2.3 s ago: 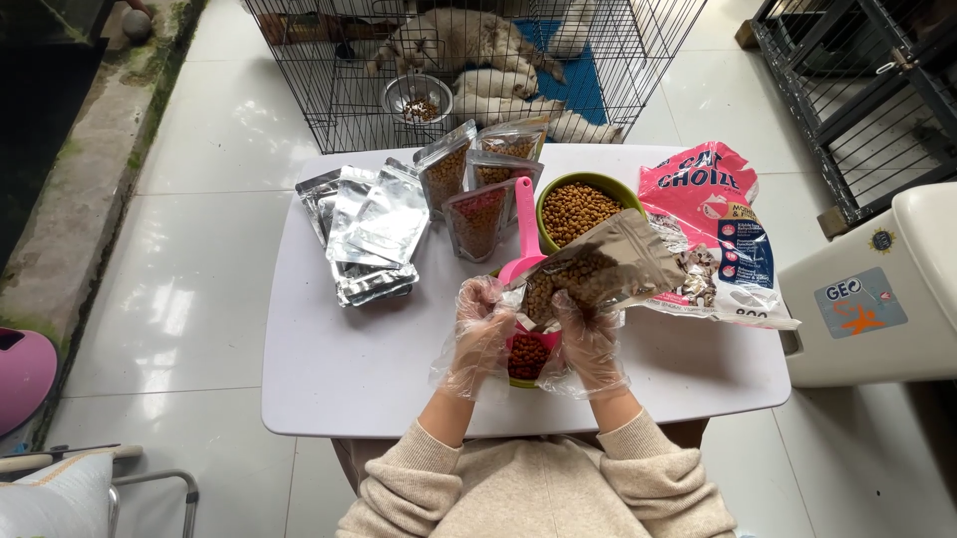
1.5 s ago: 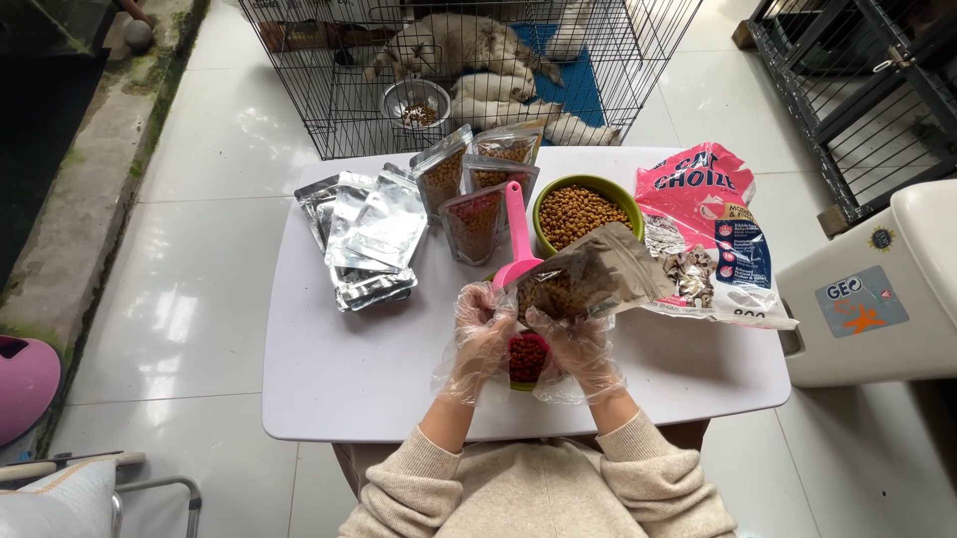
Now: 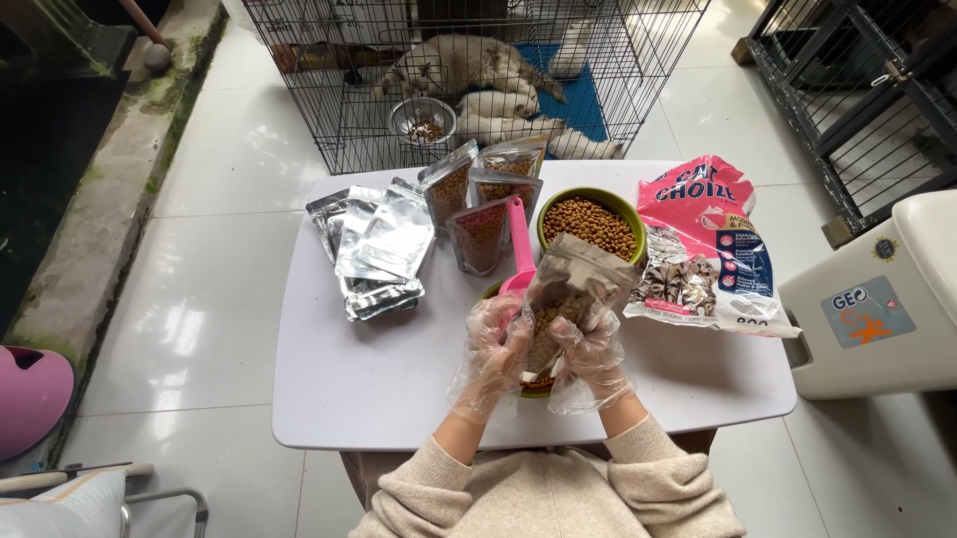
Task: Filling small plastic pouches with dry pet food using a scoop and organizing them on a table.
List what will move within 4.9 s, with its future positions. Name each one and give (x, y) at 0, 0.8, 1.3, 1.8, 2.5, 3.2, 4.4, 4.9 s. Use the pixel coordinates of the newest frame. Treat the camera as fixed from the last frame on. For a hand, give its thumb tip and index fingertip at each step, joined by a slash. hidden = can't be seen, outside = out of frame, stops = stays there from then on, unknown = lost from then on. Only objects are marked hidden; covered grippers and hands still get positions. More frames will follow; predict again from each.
clear-front foil pouch of kibble: (568, 302) (512, 299) (535, 319) (545, 314) (536, 300) (527, 300) (506, 295) (509, 300)
left hand: (533, 307)/(525, 293) (560, 350)/(532, 299) (566, 324)/(537, 285) (551, 348)/(543, 304) (559, 344)/(547, 303) (562, 339)/(528, 286) (538, 321)/(500, 279) (537, 315)/(513, 282)
right hand: (538, 314)/(558, 312) (551, 330)/(548, 322) (572, 292)/(557, 320) (554, 330)/(555, 333) (541, 328)/(550, 312) (559, 309)/(553, 305) (548, 296)/(546, 313) (546, 298)/(544, 314)

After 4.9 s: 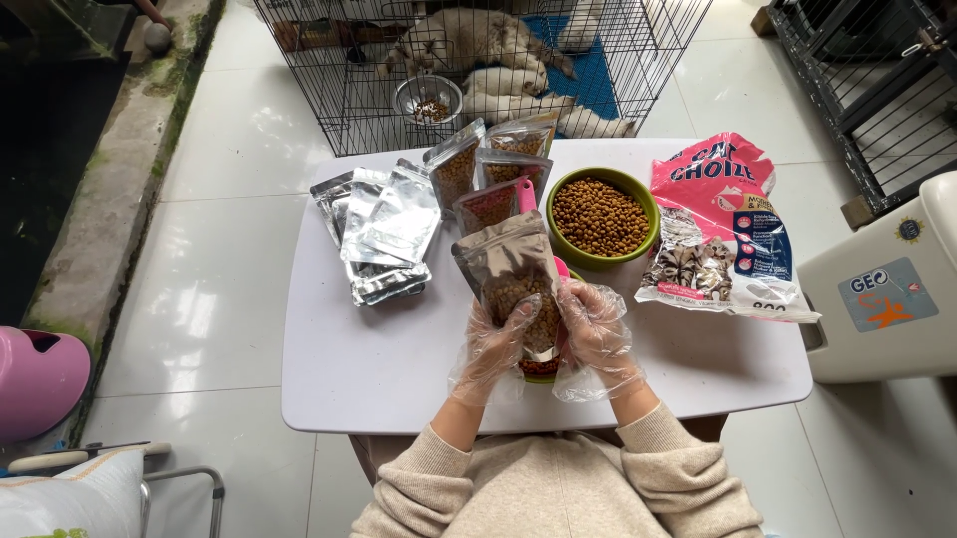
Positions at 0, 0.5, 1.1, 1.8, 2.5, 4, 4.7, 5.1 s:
clear-front foil pouch of kibble: (516, 285) (517, 286) (507, 318) (414, 344) (470, 337) (490, 326) (500, 315) (503, 315)
pink plastic scoop: (528, 200) (528, 200) (528, 200) (528, 200) (537, 216) (580, 237) (604, 265) (622, 260)
left hand: (545, 301)/(520, 268) (546, 314)/(539, 272) (437, 333)/(493, 249) (444, 345)/(428, 303) (508, 347)/(477, 312) (529, 347)/(500, 303) (527, 323)/(514, 297) (528, 326)/(515, 298)
right hand: (554, 284)/(552, 301) (551, 291)/(554, 299) (546, 305)/(546, 315) (581, 256)/(584, 262) (520, 216)/(522, 215) (594, 227)/(597, 240) (653, 256)/(630, 273) (680, 259)/(674, 270)

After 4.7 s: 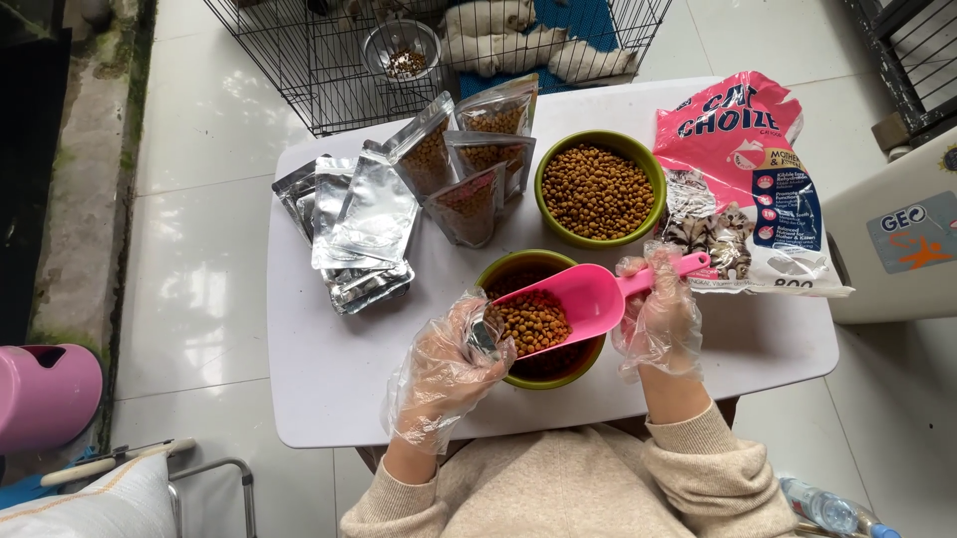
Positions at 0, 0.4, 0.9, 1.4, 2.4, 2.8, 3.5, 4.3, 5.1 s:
clear-front foil pouch of kibble: (481, 335) (485, 334) (484, 340) (487, 341) (488, 345) (487, 347) (486, 346) (401, 395) (516, 383)
pink plastic scoop: (589, 300) (611, 292) (642, 286) (645, 286) (650, 297) (650, 301) (626, 300) (590, 300) (567, 226)
left hand: (512, 343)/(496, 310) (514, 346)/(498, 311) (515, 350)/(500, 314) (515, 349)/(500, 314) (520, 349)/(501, 322) (519, 347)/(500, 329) (510, 354)/(495, 319) (429, 431)/(414, 341) (438, 380)/(503, 296)
right hand: (656, 244)/(629, 266) (687, 247)/(680, 261) (740, 229)/(732, 244) (743, 229)/(739, 241) (757, 237)/(750, 238) (760, 238)/(759, 237) (683, 242)/(716, 248) (628, 241)/(633, 244) (557, 362)/(532, 329)

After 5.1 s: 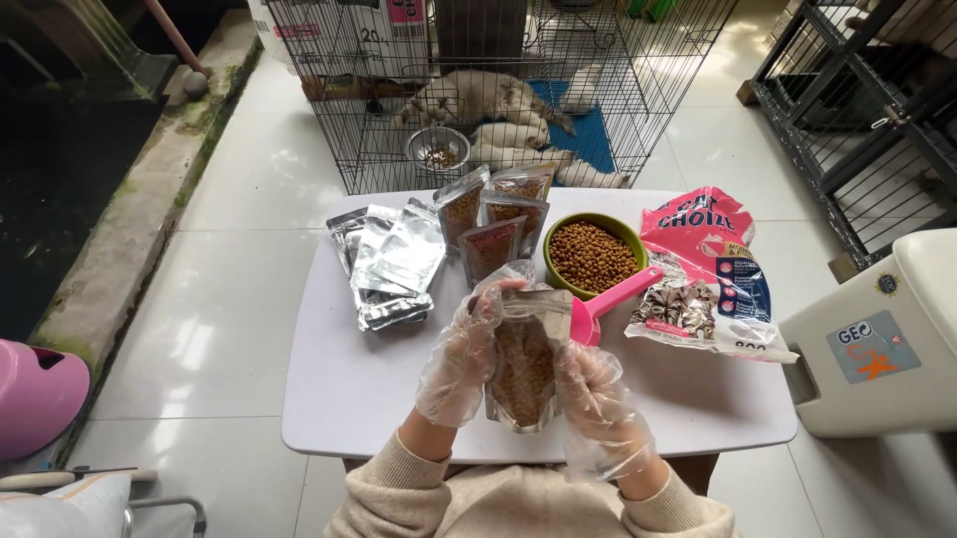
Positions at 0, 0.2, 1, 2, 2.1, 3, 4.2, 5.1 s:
clear-front foil pouch of kibble: (525, 359) (535, 357) (550, 331) (546, 323) (546, 324) (545, 325) (541, 317) (540, 307)
left hand: (474, 327)/(524, 285) (497, 295)/(532, 270) (521, 319)/(537, 309) (529, 330)/(525, 309) (530, 328)/(524, 305) (564, 320)/(546, 306) (548, 317)/(529, 301) (535, 305)/(521, 289)
right hand: (557, 354)/(539, 328) (558, 326)/(550, 327) (580, 310)/(562, 303) (525, 336)/(546, 297) (522, 337)/(543, 296) (530, 323)/(545, 304) (537, 307)/(544, 299) (541, 303)/(543, 289)

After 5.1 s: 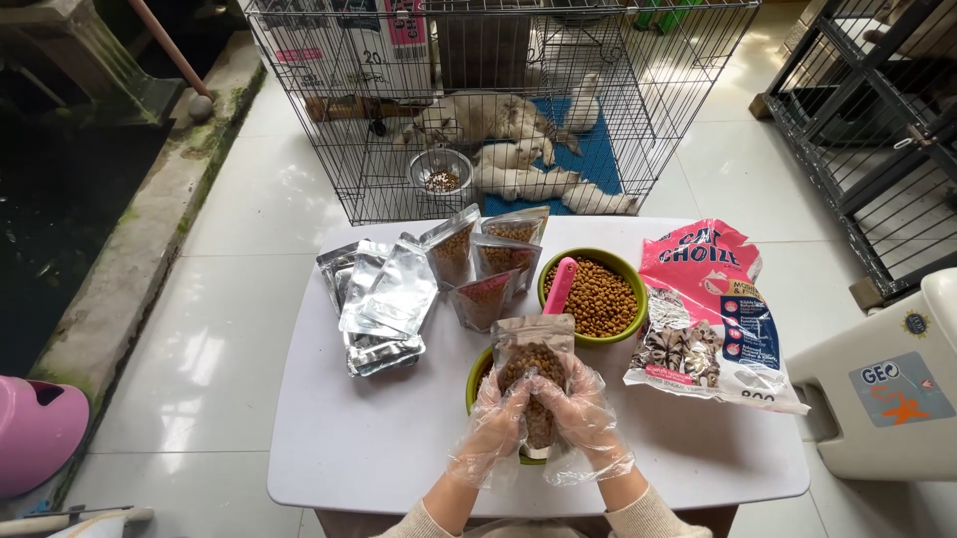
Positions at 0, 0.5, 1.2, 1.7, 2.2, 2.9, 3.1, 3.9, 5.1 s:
clear-front foil pouch of kibble: (534, 381) (532, 378) (531, 376) (530, 373) (531, 371) (532, 386) (534, 397) (537, 410) (536, 414)
left hand: (528, 381)/(515, 356) (526, 380)/(505, 357) (525, 380)/(510, 353) (536, 370)/(509, 349) (535, 368)/(509, 351) (528, 392)/(510, 363) (531, 403)/(514, 373) (532, 417)/(511, 382) (532, 421)/(518, 385)
right hand: (534, 380)/(538, 359) (533, 376)/(535, 352) (532, 375)/(535, 350) (526, 371)/(531, 350) (521, 369)/(530, 350) (534, 385)/(535, 363) (537, 396)/(537, 370) (537, 409)/(539, 383) (539, 409)/(540, 385)

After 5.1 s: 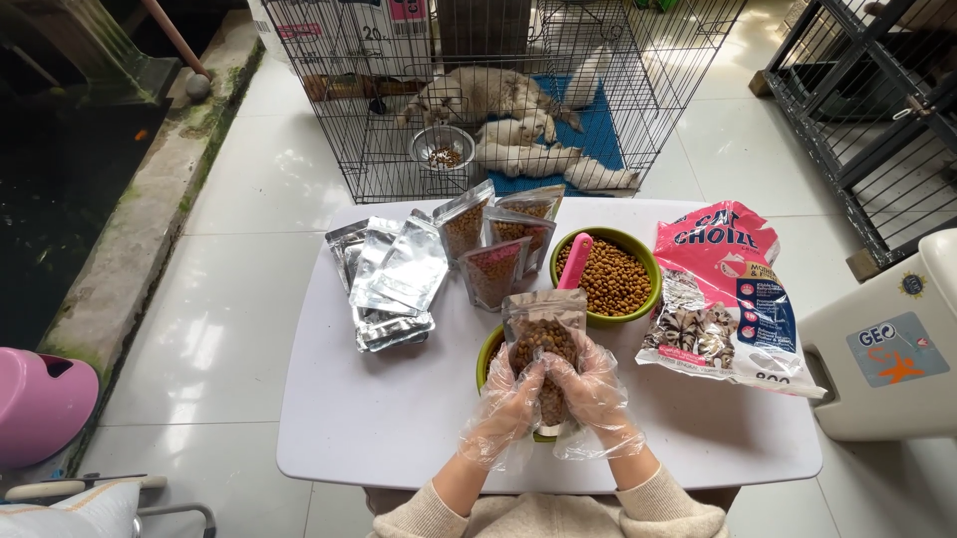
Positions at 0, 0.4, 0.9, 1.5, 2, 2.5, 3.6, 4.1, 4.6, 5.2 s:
clear-front foil pouch of kibble: (546, 359) (547, 360) (555, 355) (548, 358) (548, 352) (548, 356) (542, 352) (542, 359) (541, 356) (563, 338)
left hand: (543, 363)/(527, 333) (546, 369)/(532, 336) (559, 380)/(550, 341) (568, 371)/(545, 331) (531, 347)/(529, 324) (546, 345)/(526, 320) (536, 344)/(533, 326) (519, 368)/(510, 341) (561, 361)/(540, 329) (586, 393)/(566, 342)
right hand: (548, 354)/(549, 334) (549, 347)/(544, 332) (574, 336)/(553, 320) (559, 339)/(545, 321) (517, 385)/(531, 341) (525, 381)/(535, 338) (530, 356)/(532, 340) (526, 347)/(526, 349) (559, 327)/(545, 332) (598, 333)/(600, 323)

